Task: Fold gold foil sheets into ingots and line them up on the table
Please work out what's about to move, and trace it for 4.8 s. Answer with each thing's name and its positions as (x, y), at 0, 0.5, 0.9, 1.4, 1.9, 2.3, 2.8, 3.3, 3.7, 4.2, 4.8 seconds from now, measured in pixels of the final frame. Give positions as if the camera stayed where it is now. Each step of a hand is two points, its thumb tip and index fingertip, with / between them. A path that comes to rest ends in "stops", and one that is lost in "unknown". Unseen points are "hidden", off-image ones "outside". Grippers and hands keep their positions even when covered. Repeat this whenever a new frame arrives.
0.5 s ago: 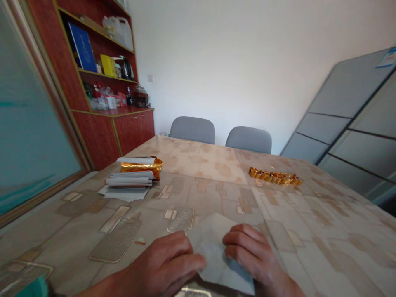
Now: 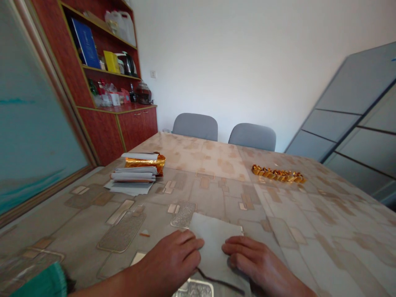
gold foil sheet with white back: (216, 247) (213, 244) (212, 238) (213, 238) (215, 238) (215, 236) (217, 235) (212, 237) (209, 228) (208, 228) (206, 245)
right hand: (235, 261)/(225, 273) (232, 269)/(227, 277) (228, 235)/(234, 250) (228, 233)/(234, 241) (229, 235)/(234, 241) (233, 232)/(234, 235) (221, 292)/(222, 247) (235, 271)/(228, 254) (211, 243)/(206, 246) (203, 246)/(206, 240) (216, 252)/(213, 260)

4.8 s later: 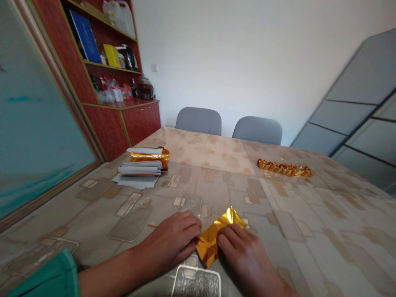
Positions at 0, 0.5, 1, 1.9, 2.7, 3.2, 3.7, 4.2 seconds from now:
gold foil sheet with white back: (212, 237) (213, 240) (211, 239) (210, 241) (217, 238) (219, 241) (220, 235) (213, 237)
left hand: (196, 240)/(199, 243) (196, 248)/(192, 255) (194, 243)/(193, 249) (188, 241)/(194, 242) (195, 280)/(220, 261) (196, 282)/(224, 263) (200, 279)/(224, 259) (205, 270)/(218, 254)
right hand: (222, 243)/(219, 251) (212, 259)/(213, 264) (217, 244)/(221, 258) (215, 246)/(214, 249) (222, 250)/(213, 238) (230, 242)/(224, 246) (224, 262)/(210, 252) (212, 287)/(199, 283)

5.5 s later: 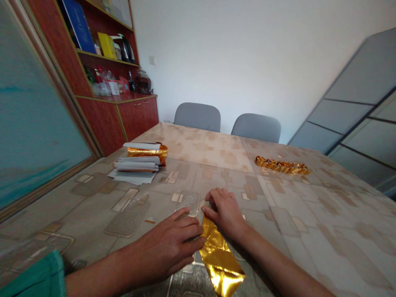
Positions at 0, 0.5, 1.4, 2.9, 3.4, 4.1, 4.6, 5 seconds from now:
gold foil sheet with white back: (218, 255) (200, 259) (205, 221) (203, 225) (204, 223) (205, 220) (206, 223) (204, 224)
left hand: (195, 253)/(208, 248) (196, 240)/(203, 246) (199, 240)/(198, 248) (193, 243)/(191, 246) (189, 240)/(186, 244) (199, 237)/(201, 237) (193, 252)/(203, 244) (173, 254)/(195, 245)
right hand: (205, 207)/(207, 203) (208, 237)/(203, 243) (207, 263)/(202, 242) (217, 246)/(207, 243) (207, 227)/(210, 237) (205, 227)/(208, 234) (214, 229)/(212, 233) (210, 229)/(209, 234)

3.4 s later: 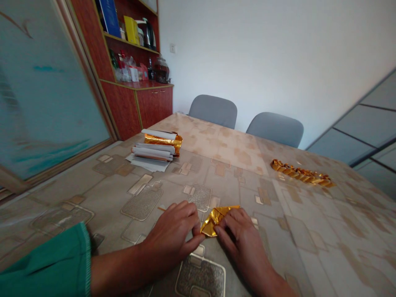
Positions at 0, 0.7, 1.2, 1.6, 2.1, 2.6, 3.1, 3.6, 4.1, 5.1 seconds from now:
gold foil sheet with white back: (215, 220) (216, 217) (216, 220) (215, 222) (218, 219) (218, 219) (221, 221) (218, 223) (216, 231) (215, 228)
left hand: (198, 234)/(195, 238) (209, 233)/(211, 234) (203, 248)/(212, 241) (183, 245)/(205, 241) (209, 246)/(220, 241) (201, 247)/(218, 241) (212, 227)/(213, 232) (210, 220)/(216, 219) (214, 217)/(208, 232) (219, 266)/(221, 222)
right hand: (217, 225)/(220, 235) (214, 224)/(218, 232) (224, 227)/(223, 232) (220, 227)/(219, 232) (224, 228)/(221, 232) (228, 227)/(224, 231) (228, 209)/(223, 208) (222, 211)/(223, 216) (228, 215)/(231, 224) (235, 220)/(236, 228)

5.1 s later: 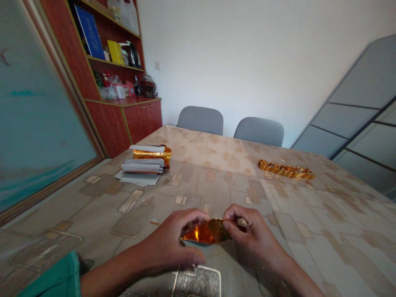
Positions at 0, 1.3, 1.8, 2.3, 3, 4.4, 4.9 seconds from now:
gold foil sheet with white back: (206, 233) (212, 253) (217, 258) (216, 250) (218, 247) (214, 247) (213, 245)
left hand: (210, 268)/(211, 226) (206, 244)/(201, 258) unknown
right hand: (225, 223)/(227, 230) (222, 261)/(223, 273) (227, 270)/(223, 274) (225, 247)/(223, 255) (226, 244)/(225, 248) (221, 248)/(226, 252) (220, 247)/(225, 251)

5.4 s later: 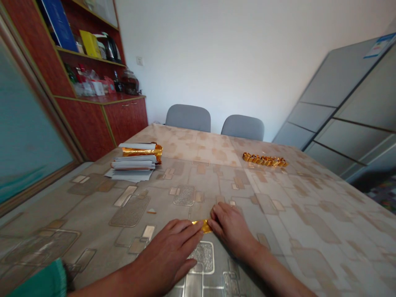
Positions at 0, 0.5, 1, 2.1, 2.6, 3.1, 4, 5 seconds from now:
gold foil sheet with white back: (205, 226) (208, 227) (207, 229) (202, 203) (208, 207) (209, 202) stops
left hand: (194, 258)/(208, 235) (203, 257)/(207, 239) (203, 226)/(199, 218) (201, 205)/(200, 206) (204, 207)/(202, 217) (204, 201)/(199, 210) (209, 204)/(200, 204) (207, 206)/(204, 193)
right hand: (211, 220)/(214, 224) (215, 218)/(216, 223) (218, 222)/(213, 219) (207, 203)/(210, 208) (210, 204)/(212, 210) (214, 202)/(210, 209) (214, 198)/(214, 208) (213, 199)/(212, 203)

